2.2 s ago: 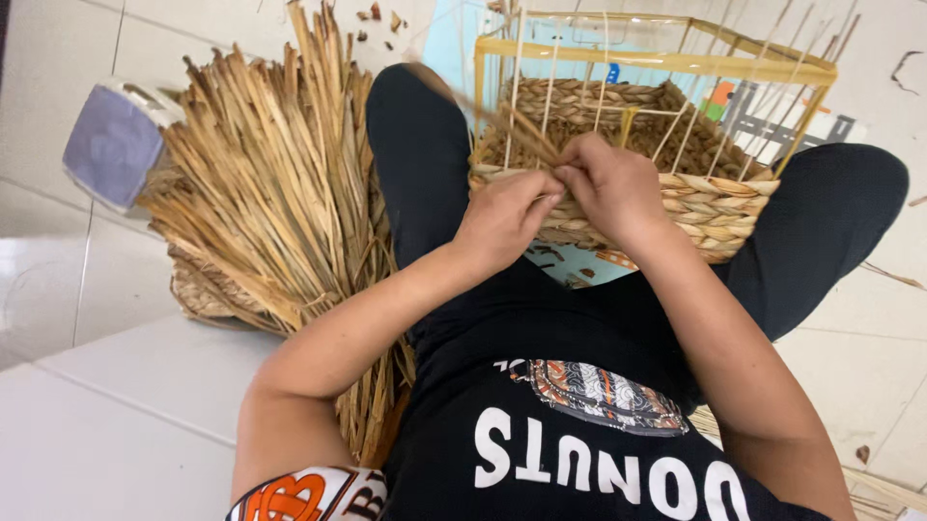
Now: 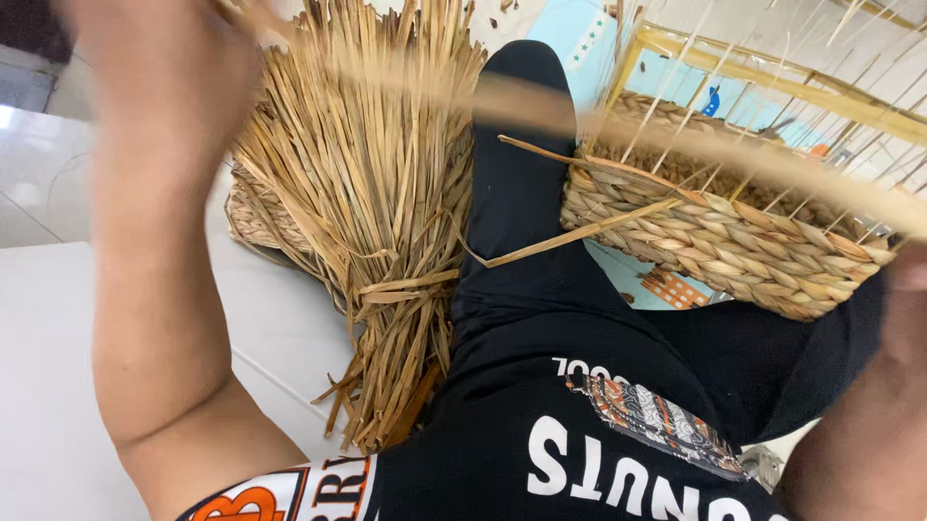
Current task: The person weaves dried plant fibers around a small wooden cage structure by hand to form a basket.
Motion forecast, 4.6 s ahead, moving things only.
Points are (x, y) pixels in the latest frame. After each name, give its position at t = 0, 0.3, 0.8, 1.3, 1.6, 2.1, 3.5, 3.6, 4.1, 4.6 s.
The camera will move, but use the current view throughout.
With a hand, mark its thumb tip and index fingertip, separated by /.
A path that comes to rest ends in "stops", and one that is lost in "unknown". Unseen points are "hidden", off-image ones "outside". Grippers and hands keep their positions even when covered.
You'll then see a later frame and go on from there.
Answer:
partly woven basket with yellow frame: (746, 181) (746, 181) (778, 185) (783, 189) (783, 187) (781, 187) (776, 186) (783, 181) (779, 189) (788, 188)
long dried fiber strand: (608, 127) (478, 216) (496, 175) (489, 204) (492, 200) (435, 219) (614, 207) (621, 204) (463, 125) (466, 124)
left hand: (361, 100)/(353, 35) (623, 260)/(638, 214) (637, 199)/(635, 192) (663, 194)/(666, 188) (634, 212)/(642, 193) (621, 171)/(627, 170) (627, 184)/(628, 167) (612, 180)/(617, 173) (597, 179)/(606, 171) (612, 167)/(621, 158)
right hand: (792, 234)/(801, 222) (646, 264)/(663, 230) (675, 224)/(676, 214) (687, 190)/(689, 189) (686, 175)/(687, 179) (651, 183)/(666, 186) (654, 191)/(651, 184) (662, 178)/(658, 170) (670, 166)/(658, 163) (623, 181)/(637, 180)

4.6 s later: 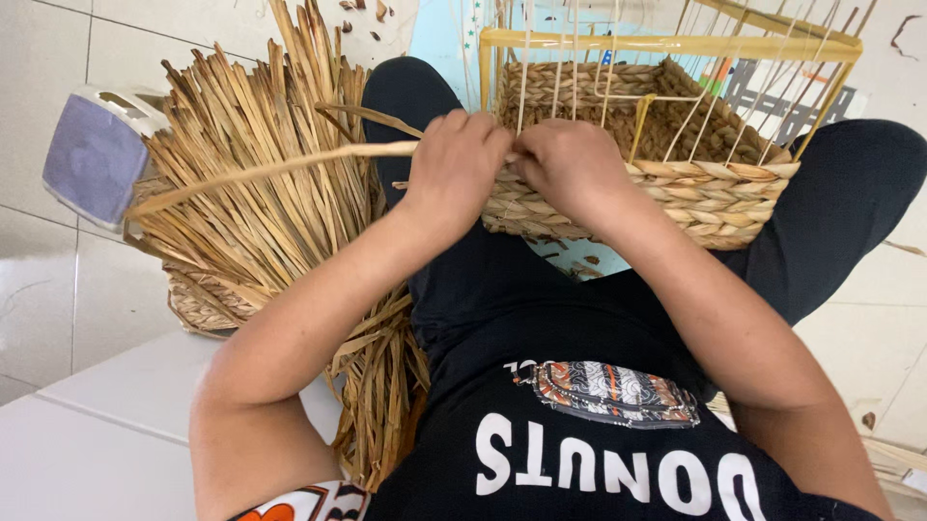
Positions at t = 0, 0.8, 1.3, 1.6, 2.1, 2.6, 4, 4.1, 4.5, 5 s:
long dried fiber strand: (340, 152) (408, 60) (475, 171) (372, 202) (396, 179) (371, 177) (478, 177) (449, 192) (453, 189) (413, 211)
left hand: (496, 155)/(501, 144) (512, 155)/(515, 164) (474, 176)/(465, 168) (479, 197)/(469, 177) (505, 193)/(490, 188) (475, 172)/(477, 161) (486, 109)/(479, 92) (480, 118)/(483, 95) (442, 150)/(443, 136) (303, 123)/(305, 138)
right hand: (514, 164)/(528, 159) (536, 148)/(543, 137) (524, 136)/(521, 137) (526, 137)/(522, 139) (525, 138)/(524, 142) (524, 140)/(524, 144) (500, 138)/(504, 139) (496, 148)/(500, 152) (507, 150)/(495, 130) (501, 160)/(488, 141)

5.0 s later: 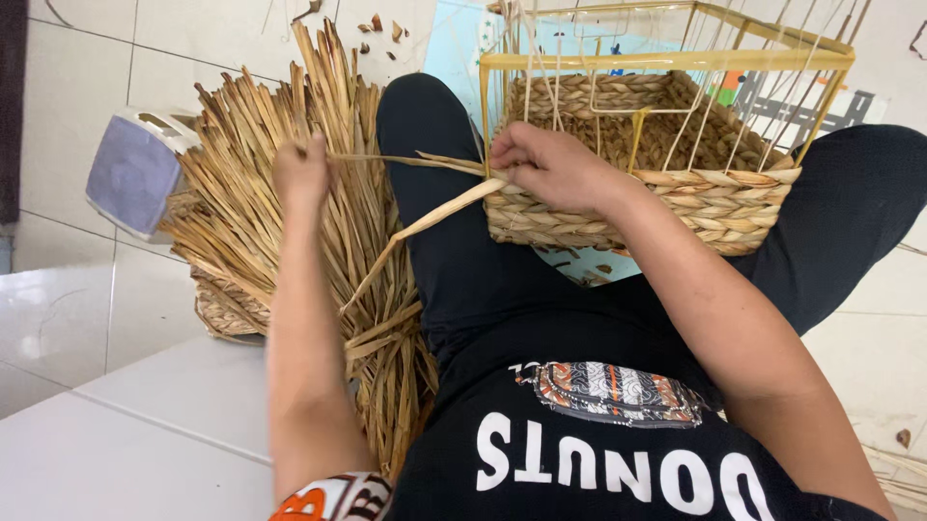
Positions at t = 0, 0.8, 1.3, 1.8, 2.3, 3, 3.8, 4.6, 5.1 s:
partly woven basket with yellow frame: (655, 137) (682, 152) (800, 139) (684, 156) (595, 173) (630, 157) (620, 159) (631, 159) (633, 157)
long dried fiber strand: (427, 220) (354, 208) (541, 95) (847, 15) (639, 96) (727, 74) (661, 153) (672, 176) (616, 193)
left hand: (327, 140)/(328, 154) (473, 179)/(457, 160) (541, 218)/(543, 197) (431, 109)/(438, 120) (433, 119)/(417, 143) (722, 206)/(706, 213) (714, 278)/(719, 228) (634, 171)/(642, 166) (619, 258)/(625, 245)
right hand: (511, 171)/(498, 153) (492, 171)/(487, 165) (684, 148)/(710, 166) (866, 200)/(894, 203) (727, 222)/(733, 228) (728, 226)/(736, 222) (715, 207)/(710, 211) (697, 223)/(695, 216) (700, 214)/(702, 213)

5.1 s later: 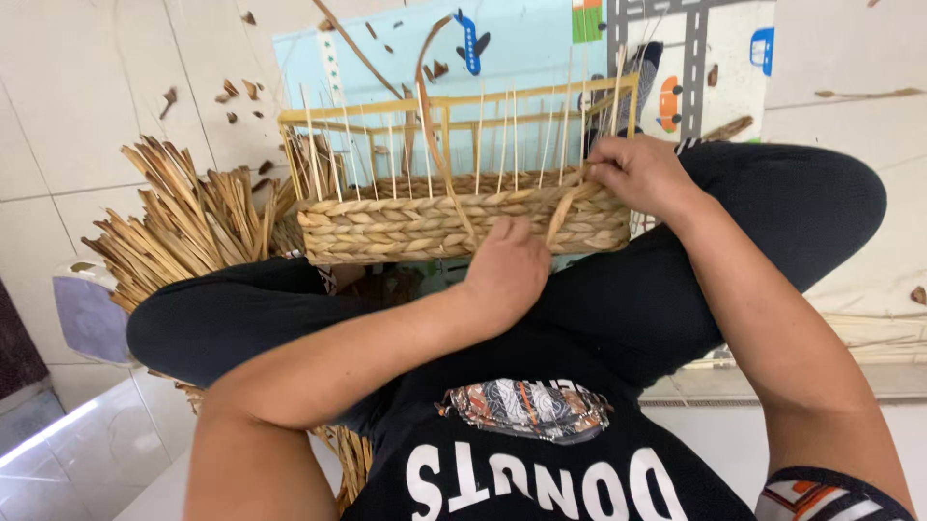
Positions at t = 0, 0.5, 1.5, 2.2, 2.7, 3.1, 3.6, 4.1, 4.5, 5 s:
partly woven basket with yellow frame: (463, 177) (459, 178) (450, 190) (455, 200) (455, 191) stops
long dried fiber strand: (463, 217) (475, 222) (434, 234) (270, 306) (290, 298) stops
pair of dried fiber strands: hidden hidden hidden hidden hidden (71, 238) (405, 309) (414, 294) (370, 318) (407, 189)
left hand: (519, 257)/(522, 240) (545, 243)/(548, 233) (545, 205)/(551, 192) (117, 306)/(124, 312) (192, 309)/(191, 316) (105, 252)/(112, 251) (401, 336)/(384, 332) (413, 236)/(410, 227) (442, 249)/(435, 241) (358, 215)/(370, 196)
right hand: (588, 175)/(593, 172) (584, 169)/(592, 173) (577, 179)/(582, 176) (619, 154)/(629, 141) (675, 114)/(672, 100) (561, 151)/(553, 149) (425, 222)/(414, 210) (436, 244)/(429, 238) (445, 222)/(430, 184) (528, 154)/(525, 151)

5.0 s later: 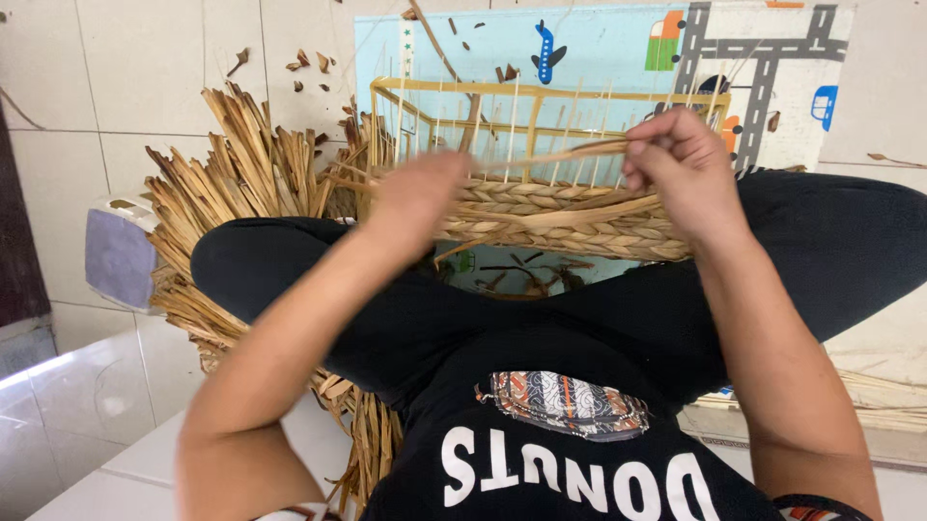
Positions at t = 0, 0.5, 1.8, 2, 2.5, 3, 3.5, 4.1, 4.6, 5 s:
partly woven basket with yellow frame: (543, 177) (543, 177) (524, 170) (523, 171) (523, 167) (524, 168) (529, 167) (520, 172) stops
long dried fiber strand: (521, 220) (521, 220) (481, 220) (502, 172) (508, 148) (517, 125) (490, 162) (461, 169) (475, 156) (553, 206)
pair of dried fiber strands: (500, 162) (442, 175) (478, 177) (474, 191) (480, 188) (481, 219) (471, 189) (439, 189) (482, 136) (499, 131)
left hand: (443, 180)/(459, 164) (612, 171)/(614, 141) (617, 210)/(624, 188) (610, 202)/(613, 187) (601, 176)/(599, 172) (626, 173)/(625, 182) (594, 183)/(581, 182) (569, 181)/(566, 178) (551, 199)/(559, 183) (604, 180)/(596, 191)
right hand: (628, 148)/(627, 144) (631, 167)/(630, 156) (652, 173)/(657, 176) (648, 174)/(651, 178) (616, 185)/(629, 180) (633, 188)/(637, 182) (629, 172)/(623, 175) (624, 164)/(633, 169) (598, 183)/(608, 181) (614, 185)/(624, 181)

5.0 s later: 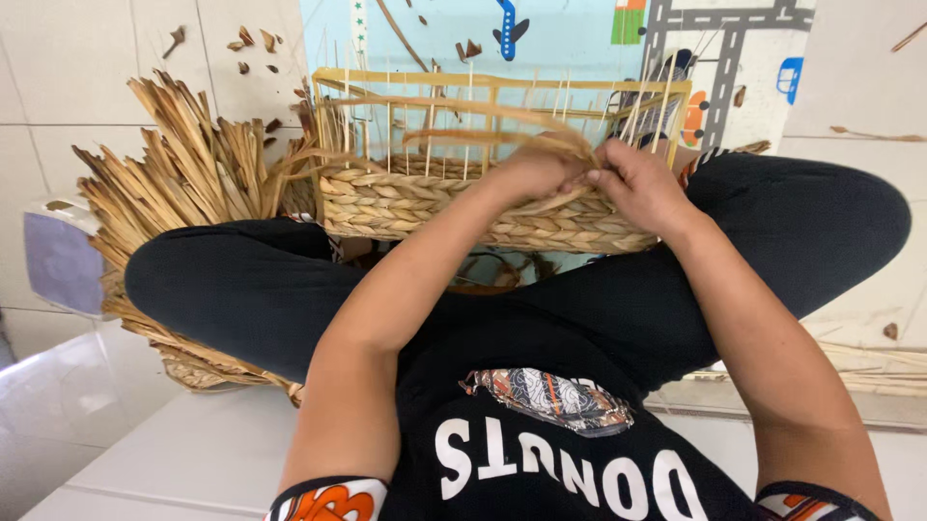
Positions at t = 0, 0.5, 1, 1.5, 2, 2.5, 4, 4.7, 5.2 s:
long dried fiber strand: (529, 207) (548, 211) (428, 160) (384, 94) (556, 113) (498, 83) hidden hidden hidden
pair of dried fiber strands: (471, 123) (427, 120) (414, 128) (418, 149) (427, 199) (417, 195) (432, 118) (399, 152) (390, 154)
left hand: (582, 170)/(574, 181) (552, 176)/(557, 167) (537, 186)/(539, 176) (537, 181)/(544, 173) (560, 171)/(566, 179) (500, 176)/(504, 176) (522, 211)/(526, 202) (532, 183)/(530, 180) (500, 180)/(500, 169)
right hand: (593, 174)/(603, 170) (578, 183)/(578, 175) (583, 159)/(581, 161) (557, 176)/(566, 169) (572, 173)/(577, 164) (567, 166)/(566, 163) (549, 173)/(558, 169) (551, 189)/(549, 183) (546, 166)/(544, 160)

